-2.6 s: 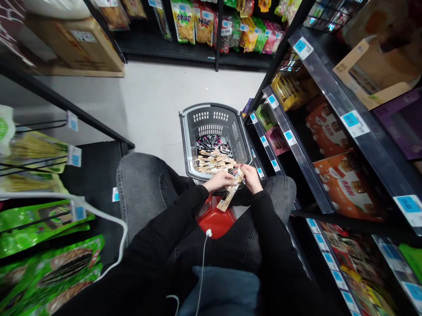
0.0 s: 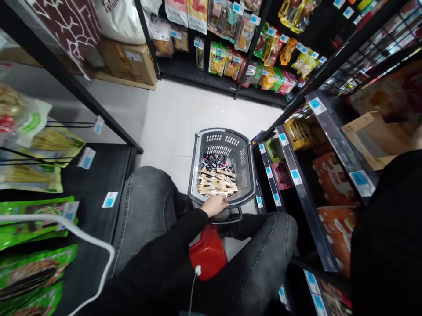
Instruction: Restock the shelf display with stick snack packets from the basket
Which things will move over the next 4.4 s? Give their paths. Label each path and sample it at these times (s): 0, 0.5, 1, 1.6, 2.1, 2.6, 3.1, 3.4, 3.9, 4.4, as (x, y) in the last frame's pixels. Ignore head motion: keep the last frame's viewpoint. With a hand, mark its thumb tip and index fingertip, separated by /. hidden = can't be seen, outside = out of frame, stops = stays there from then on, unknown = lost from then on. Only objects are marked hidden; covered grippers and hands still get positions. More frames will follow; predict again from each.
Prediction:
beige stick snack packet: hidden (260, 204) (254, 206) (250, 205) (240, 215) (233, 213) (229, 200) (227, 192) stops
left hand: (226, 204)/(227, 205) (244, 216)/(245, 201) (243, 211)/(244, 206) (240, 219)/(240, 214) (246, 219)/(243, 219) (239, 210)/(237, 215) (231, 196)/(230, 201) (231, 196)/(231, 196) (232, 199)/(232, 197) (233, 196)/(232, 192)

